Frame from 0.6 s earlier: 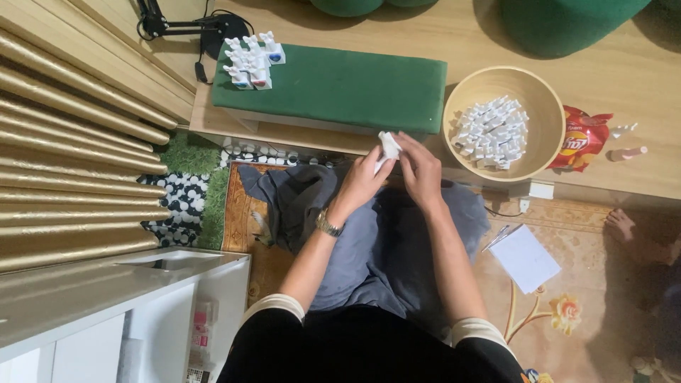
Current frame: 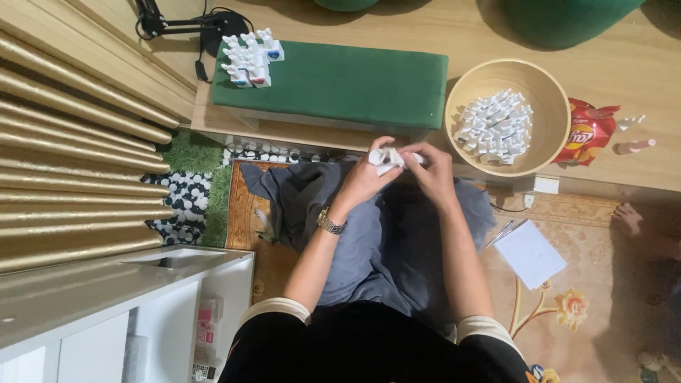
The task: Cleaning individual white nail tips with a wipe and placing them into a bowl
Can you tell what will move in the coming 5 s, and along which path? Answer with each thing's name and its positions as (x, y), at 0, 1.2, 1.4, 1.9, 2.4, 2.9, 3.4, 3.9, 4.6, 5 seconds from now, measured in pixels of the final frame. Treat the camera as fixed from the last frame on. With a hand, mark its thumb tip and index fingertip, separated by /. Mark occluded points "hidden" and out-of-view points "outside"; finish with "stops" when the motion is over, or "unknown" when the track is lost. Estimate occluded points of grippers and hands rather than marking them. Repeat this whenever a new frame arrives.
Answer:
white wipe: (396, 159) (400, 152) (416, 142) (392, 142) (382, 146) (392, 155) (380, 173) (369, 187) (368, 177) (369, 175)
small white plastic nail piece: (380, 160) (379, 161) (377, 157) (376, 153) (346, 143) (380, 156) (372, 158) (352, 149) (280, 65) (274, 55)
left hand: (398, 171)/(391, 139) (393, 165)/(389, 148) (388, 159)/(388, 147) (378, 147)/(380, 140) (350, 138)/(352, 135) (391, 161)/(385, 149) (384, 158)/(380, 147) (355, 147)/(353, 141) (281, 66)/(277, 49) (271, 52)/(264, 39)
right hand: (403, 155)/(400, 150) (401, 155)/(403, 155) (420, 141)/(417, 143) (380, 160)/(379, 149) (385, 161)/(378, 149) (395, 150)/(388, 141) (379, 162)/(371, 170) (365, 173)/(362, 182) (374, 166)/(378, 182) (374, 165)/(374, 179)

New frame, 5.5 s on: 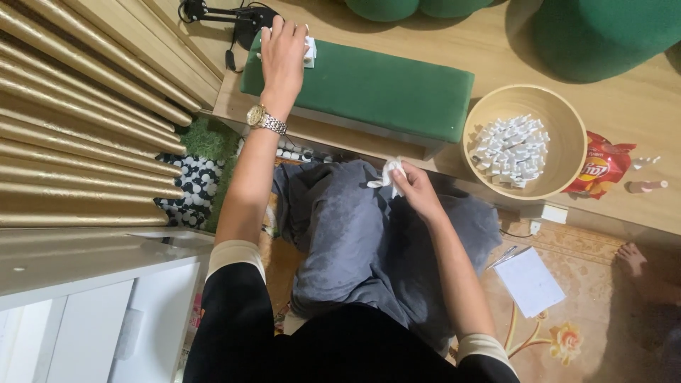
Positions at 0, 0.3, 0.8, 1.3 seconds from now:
white wipe: (390, 174) (403, 172) (523, 253) (508, 261)
left hand: (304, 47)/(301, 32) (305, 50)/(299, 28) (319, 179)/(319, 169) (318, 202)/(313, 196)
right hand: (394, 169)/(392, 182) (397, 174)/(398, 175) (512, 245)/(510, 243) (497, 257)/(510, 253)

